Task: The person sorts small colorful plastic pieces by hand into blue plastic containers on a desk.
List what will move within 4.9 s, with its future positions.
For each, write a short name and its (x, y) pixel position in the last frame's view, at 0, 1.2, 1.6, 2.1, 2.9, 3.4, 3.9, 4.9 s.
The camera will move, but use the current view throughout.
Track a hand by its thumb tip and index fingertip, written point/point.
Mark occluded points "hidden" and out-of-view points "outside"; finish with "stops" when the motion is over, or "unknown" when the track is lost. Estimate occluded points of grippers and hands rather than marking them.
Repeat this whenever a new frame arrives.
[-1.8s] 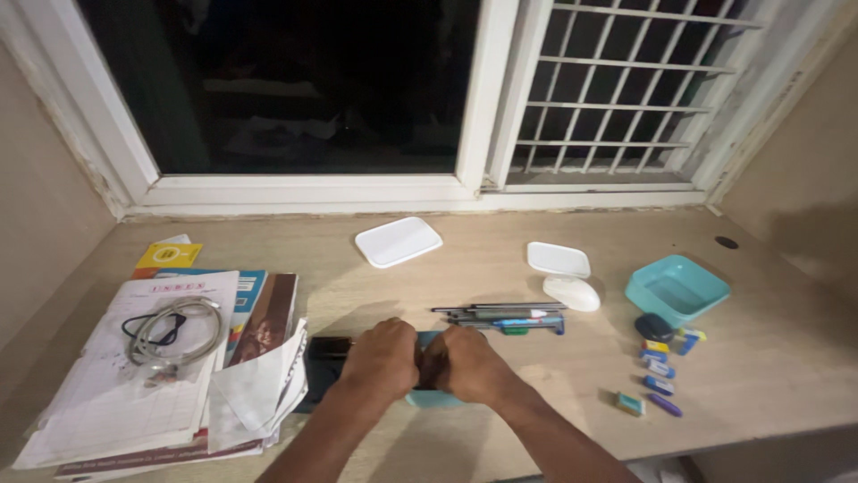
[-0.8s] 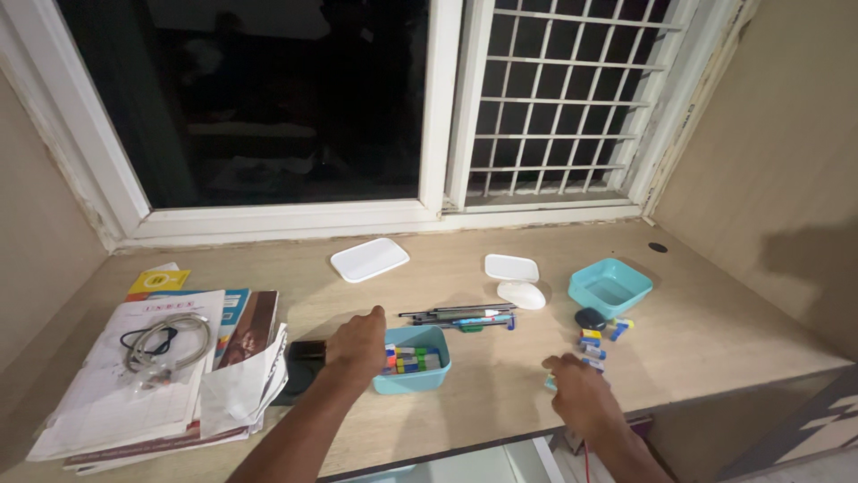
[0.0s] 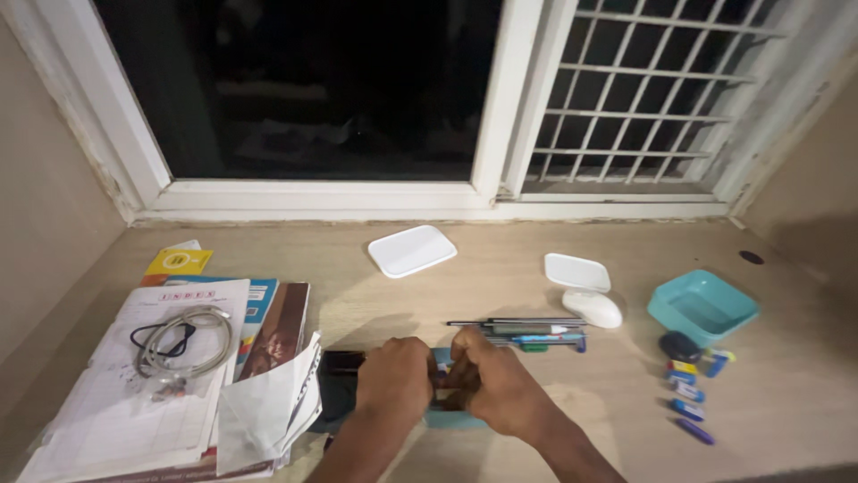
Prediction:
teal plastic container of erasers: (446, 396) (447, 393) (448, 392) (452, 395) (463, 388) (460, 401) stops
left hand: (422, 377)/(425, 369) (432, 386)/(427, 385) (430, 385)/(427, 386) (431, 389)/(427, 369) (442, 390)/(417, 363) (453, 390)/(406, 374) (459, 403)/(396, 369) (481, 422)/(417, 379)
right hand: (455, 397)/(456, 360) (460, 413)/(478, 399) (452, 412)/(476, 396) (454, 411)/(477, 395) (564, 418)/(577, 410) (568, 465)/(580, 447) (573, 477)/(582, 458) (565, 475)/(575, 463)

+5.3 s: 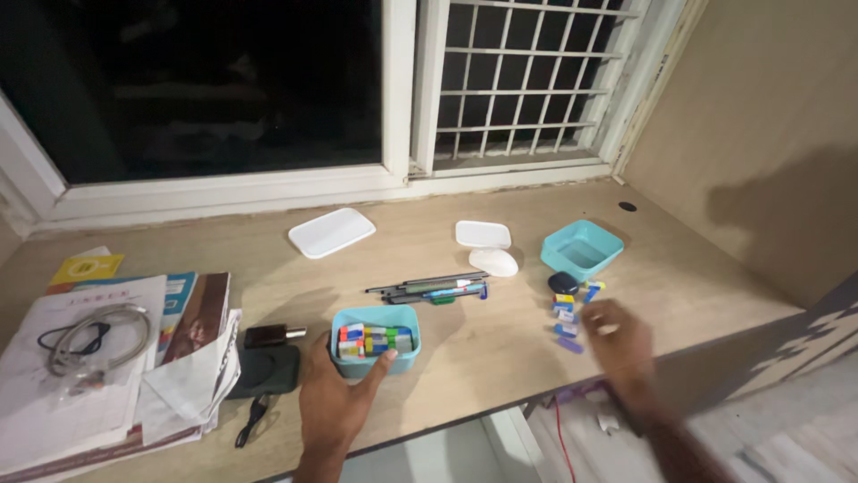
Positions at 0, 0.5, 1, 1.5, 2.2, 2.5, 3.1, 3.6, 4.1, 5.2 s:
yellow and white eraser: (595, 284) (600, 286) (449, 300) hidden hidden hidden hidden hidden hidden hidden
small blue eraser: (590, 294) (590, 294) (590, 294) (590, 294) (590, 294) (595, 293) (605, 292) (394, 325) hidden hidden
left hand: (392, 353)/(343, 335) (397, 361)/(333, 323) (349, 335)/(339, 319) (362, 339)/(358, 331) (364, 334)/(358, 325) (369, 329)/(366, 325) (360, 319)/(354, 303) (376, 332)/(359, 316) (374, 333)/(360, 317) (350, 322)/(332, 317)
right hand: (581, 320)/(580, 312) (602, 294)/(598, 283) (462, 311)/(462, 296) (393, 331)/(381, 322) (398, 332)/(393, 323) (545, 288)/(541, 279) (592, 294)/(594, 287) (402, 331)/(393, 321) (411, 332)/(396, 327) (569, 324)/(573, 313)

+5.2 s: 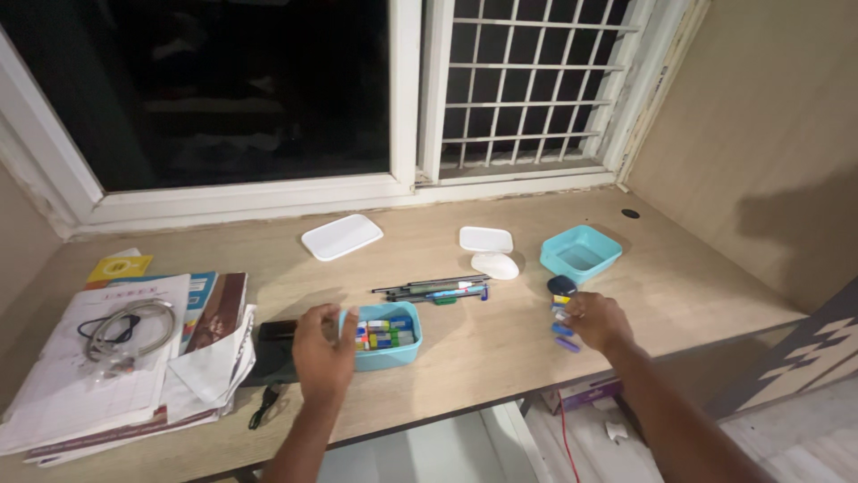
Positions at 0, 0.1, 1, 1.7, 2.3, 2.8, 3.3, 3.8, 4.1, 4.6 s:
teal plastic container of erasers: (382, 337) (383, 337) (395, 341) (396, 336) (392, 340) (391, 344) (394, 340) (400, 338) (398, 340) (389, 335)
blue and white eraser: (562, 330) (562, 330) (562, 330) (516, 313) (471, 296) hidden hidden hidden hidden hidden
blue and white eraser: (558, 307) (558, 307) (558, 307) (558, 307) (558, 307) (558, 307) (558, 307) (560, 310) (562, 311) (523, 299)
left hand: (355, 313)/(338, 309) (358, 314)/(347, 308) (377, 328)/(388, 316) (382, 324)/(388, 314) (383, 316)/(388, 303) (376, 327)/(383, 321) (381, 336)/(386, 317) (396, 339)/(393, 316) (400, 342)/(395, 317) (364, 325)/(339, 305)
right hand: (565, 323)/(569, 312) (561, 318)/(565, 303) (423, 331)/(411, 322) (501, 304)/(498, 300) (473, 306)/(477, 298) (418, 334)/(403, 324) (420, 334)/(411, 327) (519, 299)/(519, 292) (563, 315)/(556, 303) (527, 304)/(524, 294)

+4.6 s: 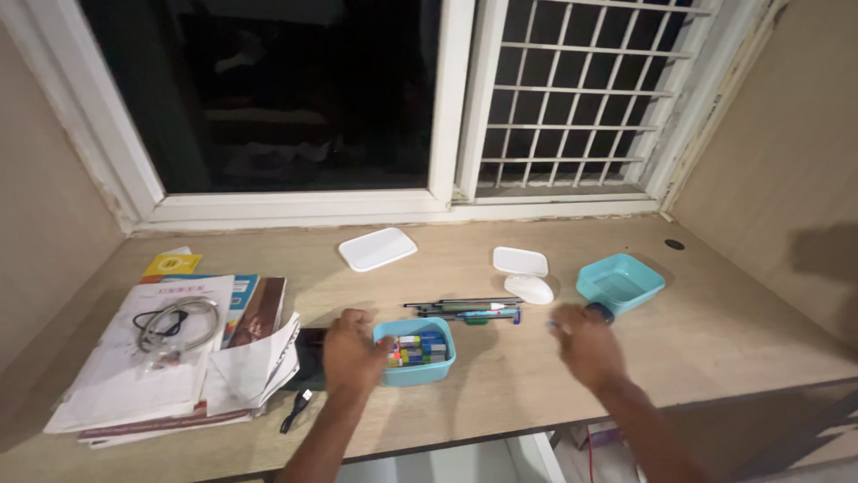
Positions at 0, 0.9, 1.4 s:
blue and white eraser: (554, 326) (421, 350) hidden
left hand: (391, 339)/(368, 317) (392, 360)/(383, 325) (400, 351)/(377, 324)
right hand: (557, 331)/(555, 321) (437, 360)/(431, 351) (443, 359)/(432, 352)

